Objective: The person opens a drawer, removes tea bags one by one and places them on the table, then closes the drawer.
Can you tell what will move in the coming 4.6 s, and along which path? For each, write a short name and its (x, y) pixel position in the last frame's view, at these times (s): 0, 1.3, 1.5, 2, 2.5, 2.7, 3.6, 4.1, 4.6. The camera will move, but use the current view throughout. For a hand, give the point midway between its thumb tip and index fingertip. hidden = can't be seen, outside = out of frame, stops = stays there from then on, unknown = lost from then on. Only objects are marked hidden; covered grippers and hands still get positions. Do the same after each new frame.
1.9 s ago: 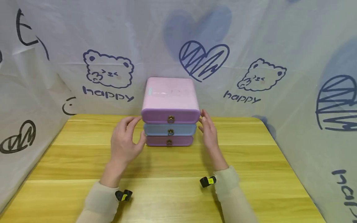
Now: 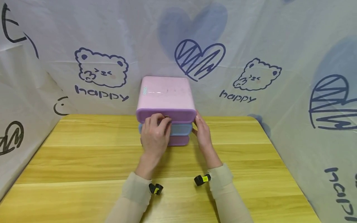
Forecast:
purple drawer with brass knob: (166, 115) (166, 115) (167, 115) (167, 116) (167, 118) (167, 120) (166, 129) (166, 135) (166, 142)
left hand: (170, 119) (169, 120) (169, 120) (169, 121) (169, 125) (169, 127) (169, 137) (168, 144) (168, 150)

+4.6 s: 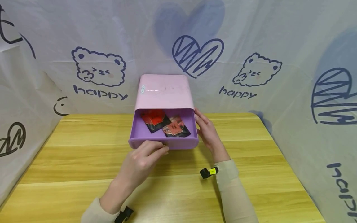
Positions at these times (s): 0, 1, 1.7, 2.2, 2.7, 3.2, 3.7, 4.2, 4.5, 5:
red and black tea bag: (156, 120) (156, 120) (156, 120) (156, 120) (156, 120) (161, 124) stops
left hand: (166, 149) (165, 152) (161, 140) (160, 120) (165, 119) (166, 125) (167, 125) (163, 123) (161, 123) (160, 123)

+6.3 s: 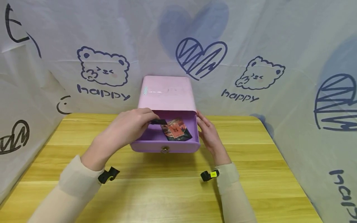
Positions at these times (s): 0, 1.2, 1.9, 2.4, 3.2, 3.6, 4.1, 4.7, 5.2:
red and black tea bag: (155, 121) (137, 111) (117, 112) (112, 115) (110, 118) (109, 120) stops
left hand: (156, 121) (135, 116) (116, 115) (111, 117) (110, 118) (110, 120) (111, 121) (111, 125) (112, 125)

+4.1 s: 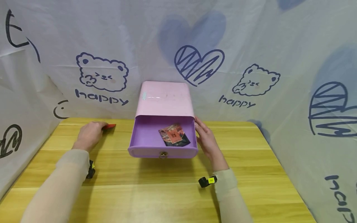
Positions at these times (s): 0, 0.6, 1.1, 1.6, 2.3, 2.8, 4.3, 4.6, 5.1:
left hand: (108, 126) (108, 130) (110, 129) (113, 123) (119, 120) (125, 119) (167, 124) (173, 130) (178, 138)

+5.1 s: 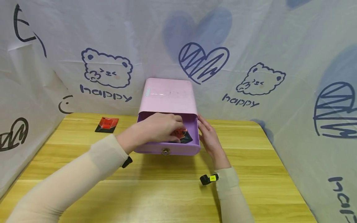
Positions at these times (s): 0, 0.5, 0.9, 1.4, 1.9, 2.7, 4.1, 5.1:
red and black tea bag: (180, 134) (180, 132) (178, 132) (175, 133) (172, 131) (164, 128) (153, 125) (125, 110)
left hand: (181, 135) (182, 136) (177, 136) (175, 134) (172, 132) (165, 129) (152, 127) (124, 112)

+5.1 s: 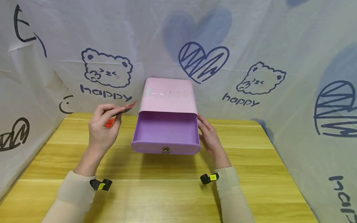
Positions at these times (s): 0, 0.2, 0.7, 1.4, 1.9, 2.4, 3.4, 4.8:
red and black tea bag: (125, 110) (123, 111) (123, 115) (124, 122) (125, 124) (128, 126) (129, 128) (128, 125)
left hand: (124, 112) (123, 113) (123, 117) (124, 122) (127, 124) (128, 126) (135, 129) (133, 126)

